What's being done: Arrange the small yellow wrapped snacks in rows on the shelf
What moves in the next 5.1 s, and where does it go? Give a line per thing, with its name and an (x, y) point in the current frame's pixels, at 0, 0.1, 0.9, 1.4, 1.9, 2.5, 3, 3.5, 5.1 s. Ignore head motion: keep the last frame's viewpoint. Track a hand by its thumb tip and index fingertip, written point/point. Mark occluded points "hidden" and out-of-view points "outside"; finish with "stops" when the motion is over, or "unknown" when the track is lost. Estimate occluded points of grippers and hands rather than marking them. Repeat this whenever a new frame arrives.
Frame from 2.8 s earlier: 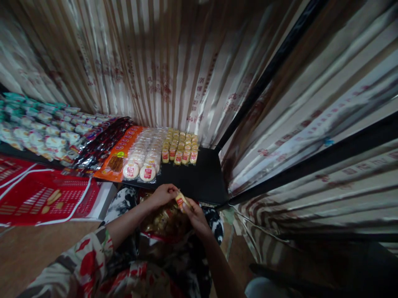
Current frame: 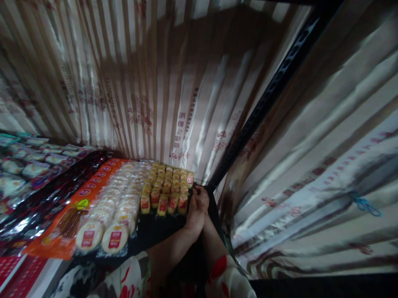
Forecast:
small yellow wrapped snack: hidden hidden hidden hidden hidden hidden outside (178, 266) hidden
right hand: (197, 191)/(194, 188) (195, 199)/(194, 195) outside (141, 276)/(139, 267) (143, 287)/(140, 277) (146, 296)/(149, 284) outside/(162, 288) (179, 278)/(183, 260) unknown

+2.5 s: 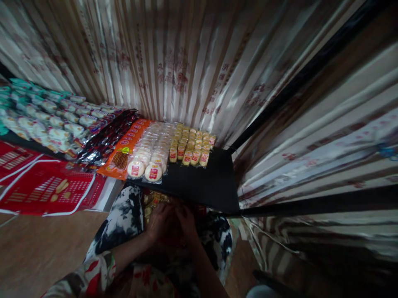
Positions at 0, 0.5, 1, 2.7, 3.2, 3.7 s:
small yellow wrapped snack: hidden (182, 211) (202, 194) hidden (213, 146) (213, 146)
left hand: (169, 215)/(175, 209) (173, 215)/(174, 205) (197, 201)/(198, 197) unknown
right hand: (177, 208)/(178, 204) (191, 212)/(191, 204) (204, 199)/(206, 192) unknown

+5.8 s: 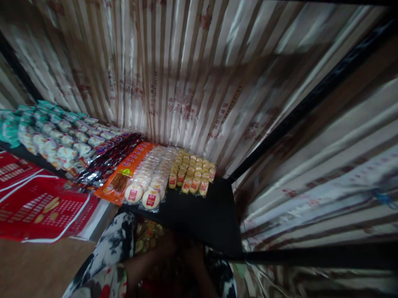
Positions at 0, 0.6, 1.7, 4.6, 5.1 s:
small yellow wrapped snack: hidden (180, 245) (215, 202) (212, 180) (212, 180)
left hand: (179, 243)/(185, 240) (167, 249)/(173, 238) (217, 209)/(219, 202) (166, 281)/(172, 282) (160, 265)/(166, 250)
right hand: (184, 245)/(180, 238) (186, 256)/(185, 239) (217, 208)/(216, 202) unknown

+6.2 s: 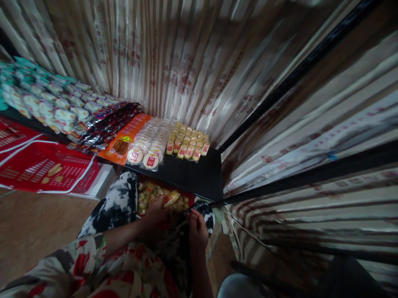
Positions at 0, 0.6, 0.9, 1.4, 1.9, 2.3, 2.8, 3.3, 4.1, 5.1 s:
small yellow wrapped snack: (172, 199) (178, 200) (179, 195) (196, 178) (207, 166) (210, 155) (206, 151) stops
left hand: (169, 206)/(168, 197) (172, 209)/(174, 199) (176, 199)/(176, 194) (189, 181)/(191, 175) (204, 171)/(207, 166) (213, 162)/(212, 157) (211, 159)/(211, 155) (215, 158)/(218, 152) (170, 203)/(176, 198) (159, 202)/(163, 192)
right hand: (192, 215)/(191, 211) (178, 203)/(178, 204) (182, 198)/(184, 192) (199, 179)/(201, 174) (210, 167)/(211, 164) (212, 157)/(213, 155) (209, 154)/(210, 151) (208, 156)/(210, 152) (178, 194)/(176, 190) (169, 200)/(170, 194)

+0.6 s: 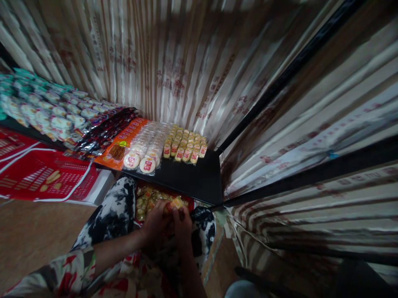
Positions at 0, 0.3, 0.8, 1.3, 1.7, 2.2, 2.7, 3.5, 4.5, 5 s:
small yellow wrapped snack: (175, 204) (177, 199) (194, 180) (205, 168) (208, 157) (204, 153) stops
small yellow wrapped snack: hidden hidden hidden hidden hidden hidden hidden hidden (164, 201) (177, 192)
left hand: (170, 213)/(172, 203) (172, 203)/(173, 198) (186, 185)/(188, 178) (201, 174)/(205, 168) (210, 164)/(210, 159) (208, 161)/(209, 156) (212, 159)/(215, 153) (168, 207)/(174, 202) (157, 207)/(161, 196) (173, 200)/(175, 190)
right hand: (175, 207)/(175, 208) (179, 202)/(181, 196) (196, 181)/(198, 176) (207, 169)/(208, 166) (210, 159)/(210, 157) (207, 156)/(208, 152) (206, 157)/(208, 154) (176, 197)/(174, 194) (167, 205)/(168, 198) (181, 193)/(183, 187)

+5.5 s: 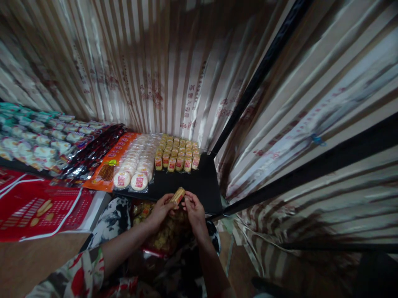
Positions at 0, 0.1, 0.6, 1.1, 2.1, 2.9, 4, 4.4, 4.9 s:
small yellow wrapped snack: (177, 197) (178, 197) (184, 191) (199, 171) (196, 164) stops
small yellow wrapped snack: hidden hidden hidden hidden hidden hidden (160, 209) (172, 200) (179, 188)
left hand: (176, 203)/(177, 197) (176, 200)/(179, 196) (181, 189)/(184, 189) (196, 174)/(196, 166) (192, 173)/(196, 168) (165, 219)/(172, 217) (156, 208)/(159, 198) (166, 200)/(168, 189) (175, 187)/(176, 175)
right hand: (185, 197)/(185, 193) (186, 196)/(186, 192) (189, 194)/(187, 181) (199, 175)/(200, 172) (197, 167)/(199, 160) (195, 175)/(199, 170) (161, 213)/(159, 207) (175, 203)/(177, 196) (180, 191)/(180, 186)

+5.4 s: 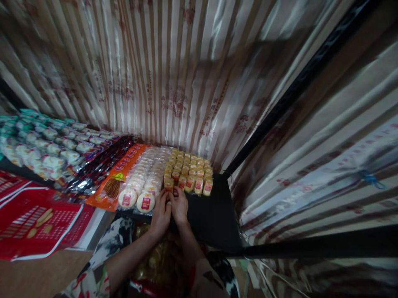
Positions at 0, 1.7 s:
right hand: (172, 194)/(172, 187) (173, 249)/(169, 244)

